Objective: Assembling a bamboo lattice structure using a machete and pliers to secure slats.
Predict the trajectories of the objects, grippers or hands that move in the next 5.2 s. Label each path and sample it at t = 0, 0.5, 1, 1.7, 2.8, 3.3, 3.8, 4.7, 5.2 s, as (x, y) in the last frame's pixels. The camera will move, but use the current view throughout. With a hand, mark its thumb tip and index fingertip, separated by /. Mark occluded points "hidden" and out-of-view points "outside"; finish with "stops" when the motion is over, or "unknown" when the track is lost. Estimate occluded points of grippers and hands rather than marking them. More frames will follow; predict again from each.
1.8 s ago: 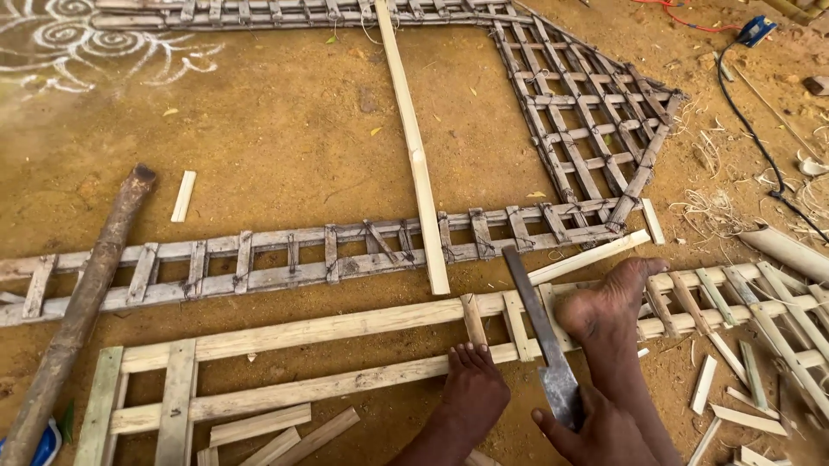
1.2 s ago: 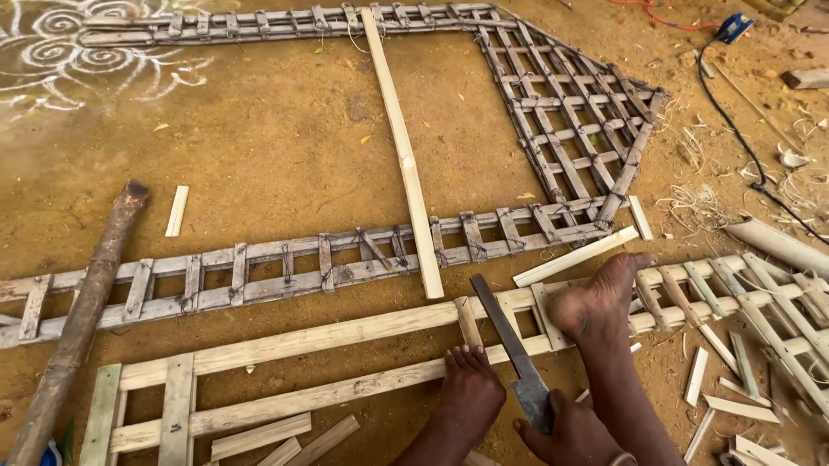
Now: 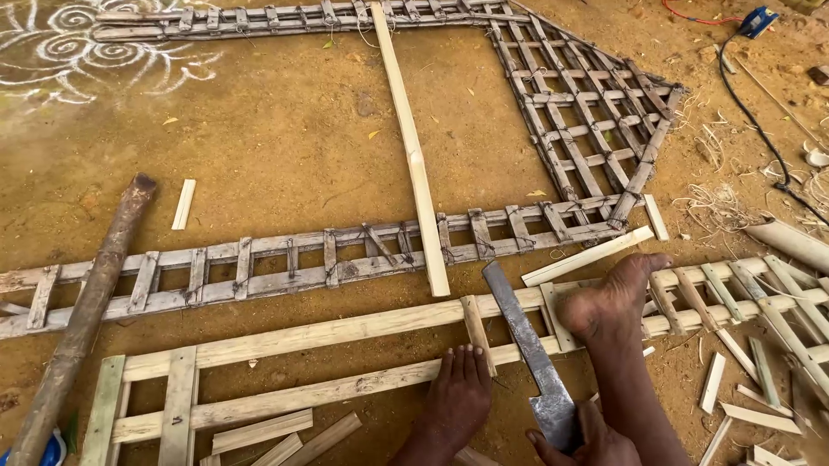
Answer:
machete: (538, 362) (576, 373) (513, 364) (524, 403) (554, 343) (541, 353) (537, 367) (527, 396) (505, 349)
right hand: (534, 435)/(573, 417) (536, 422)/(575, 410) (617, 243)/(608, 266) (649, 261)/(609, 269) (582, 410)/(577, 343) (539, 428)/(567, 380) unknown

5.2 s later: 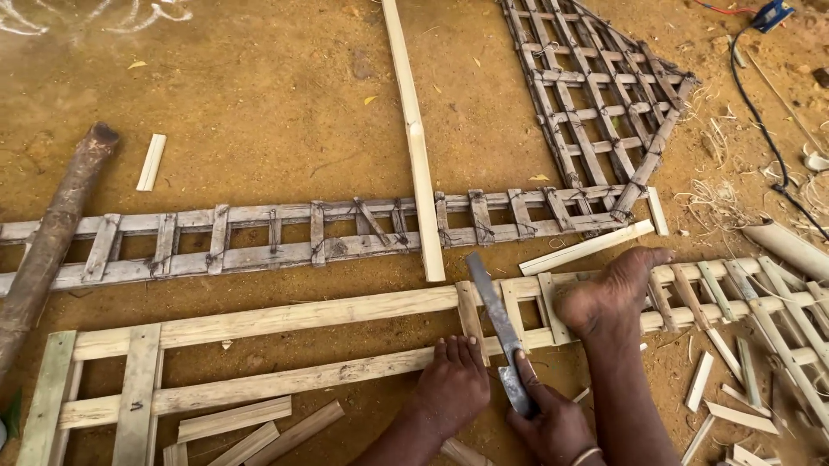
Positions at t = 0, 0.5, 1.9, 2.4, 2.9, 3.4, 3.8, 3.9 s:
machete: (503, 337) (539, 364) (550, 463) (550, 463) (550, 416) (552, 424) (537, 457) (537, 455)
right hand: (517, 400)/(538, 346) (541, 443)/(551, 385) outside (716, 283)/(633, 277) (741, 279)/(637, 280) (723, 262)/(639, 269) (714, 259)/(632, 272) (724, 257)/(650, 253)

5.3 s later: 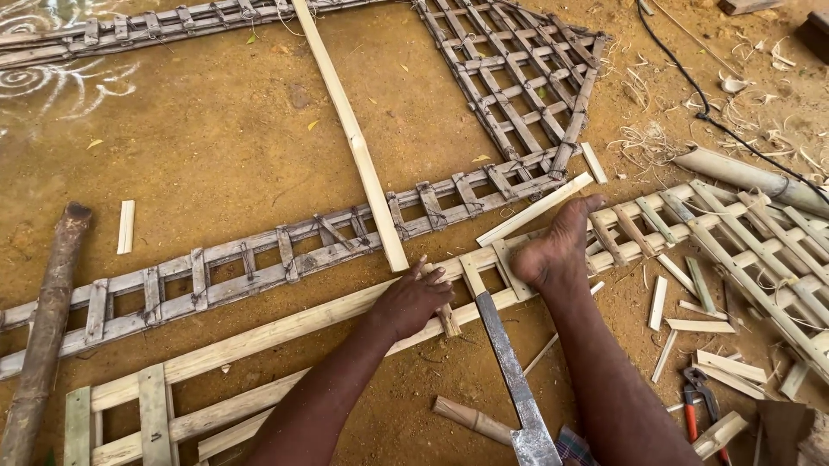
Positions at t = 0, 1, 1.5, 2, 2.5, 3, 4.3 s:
machete: (521, 395) (496, 408) (501, 401) (528, 372) (559, 383) (533, 395) (521, 416)
left hand: (433, 304)/(453, 300) (428, 308)/(447, 303) (433, 308)/(447, 307) (439, 304)/(448, 305) (437, 305)/(448, 309) (438, 301)/(448, 304) outside
right hand: (612, 204)/(563, 226) (612, 200)/(562, 226) (598, 203)/(561, 223) (596, 199)/(556, 217) (609, 194)/(575, 220) (588, 163)/(542, 197) (601, 214)/(527, 232)

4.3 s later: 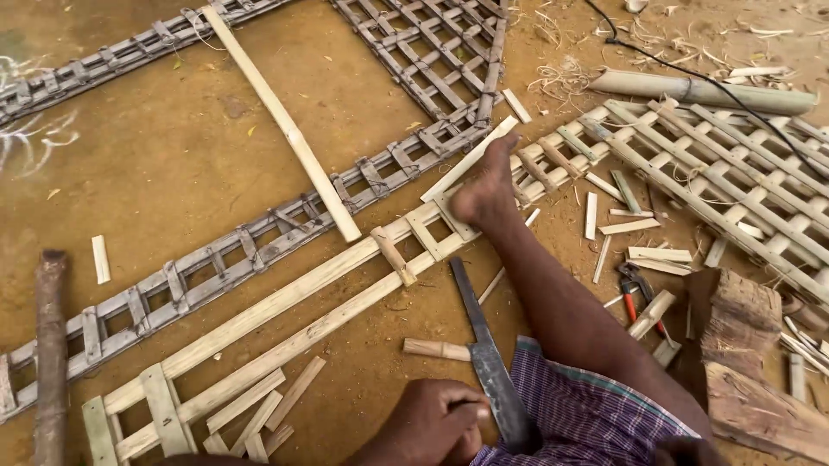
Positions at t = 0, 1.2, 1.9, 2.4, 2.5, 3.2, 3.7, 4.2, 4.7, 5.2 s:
machete: (486, 352) (486, 352) (486, 352) (486, 352) (486, 352) (486, 352) (486, 352) (486, 352) (486, 352) (480, 334)
orange-handled pliers: (636, 293) (644, 239) (480, 262) (472, 257) (469, 257) (463, 266) (468, 283) (493, 320) (491, 312) (493, 311)
left hand: (474, 408)/(476, 413) (398, 261)/(395, 250) (402, 261)/(398, 252) (398, 259)/(395, 255) (397, 261)/(396, 255) (400, 262)/(399, 255) (405, 259)/(402, 256) (407, 264)/(410, 266) (411, 268)/(413, 268) (413, 270)/(416, 272)
right hand: (489, 144)/(445, 177) (486, 135)/(477, 161) (469, 266)/(456, 267) (449, 258)/(455, 267) (441, 265)/(450, 272) (419, 278)/(442, 282) (434, 293)/(452, 305) (483, 137)/(478, 162) (487, 132)/(478, 156) (489, 133)/(476, 160)

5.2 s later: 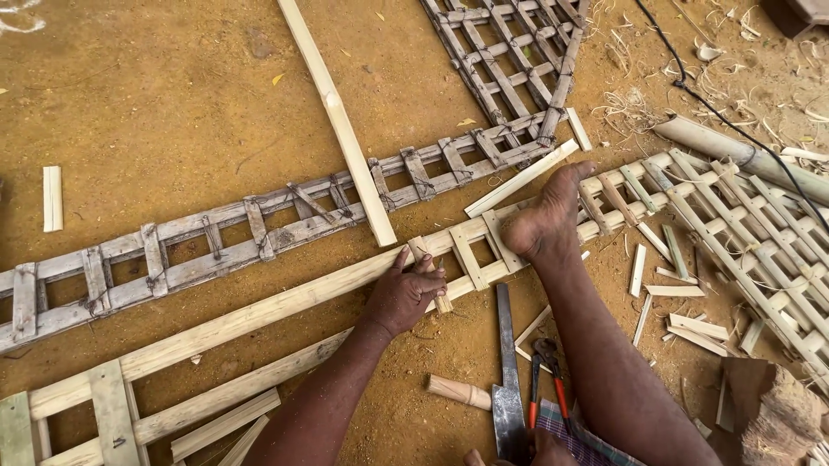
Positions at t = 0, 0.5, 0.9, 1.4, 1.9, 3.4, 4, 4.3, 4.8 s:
machete: (509, 382) (503, 363) (488, 373) (491, 365) (531, 351) (485, 382) (497, 375) (488, 375) (491, 367)
left hand: (442, 292)/(445, 294) (442, 296)/(444, 299) (444, 297)/(446, 300) (426, 289)/(436, 241) stops

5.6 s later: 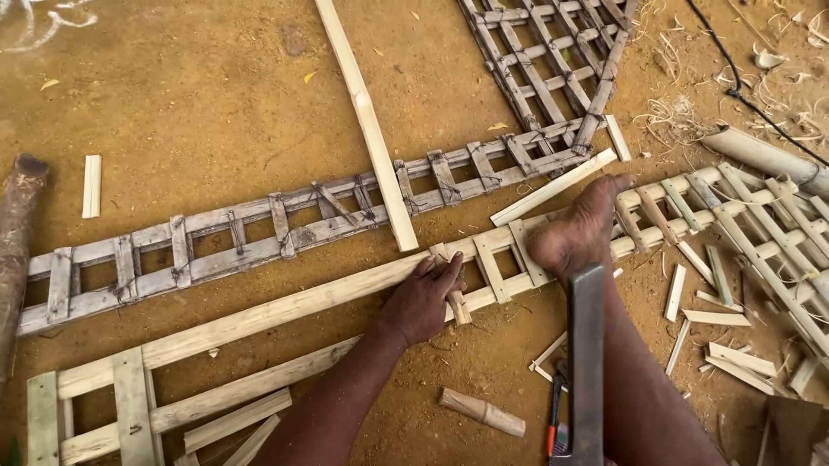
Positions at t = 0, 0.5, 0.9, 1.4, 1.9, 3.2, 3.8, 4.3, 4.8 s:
machete: (586, 382) (518, 409) stops
orange-handled pliers: (557, 399) (557, 399) (572, 387) (545, 338) (505, 299) (500, 306) (525, 336) (564, 403) (564, 403)
left hand: (438, 295)/(459, 254) (440, 295)/(459, 249) (440, 291)/(457, 247) (442, 292)/(459, 247) (447, 300)/(459, 245) (457, 301)/(462, 248) (452, 297)/(467, 251) (433, 285)/(452, 248) (407, 316)/(412, 274)
right hand: (636, 183)/(581, 200) (651, 178)/(589, 203) (656, 173)/(594, 188) (546, 323)/(532, 301) (530, 338)/(501, 288) (481, 307)/(505, 326) (513, 346)/(520, 361) (636, 226)/(645, 243) (720, 227)/(716, 242)

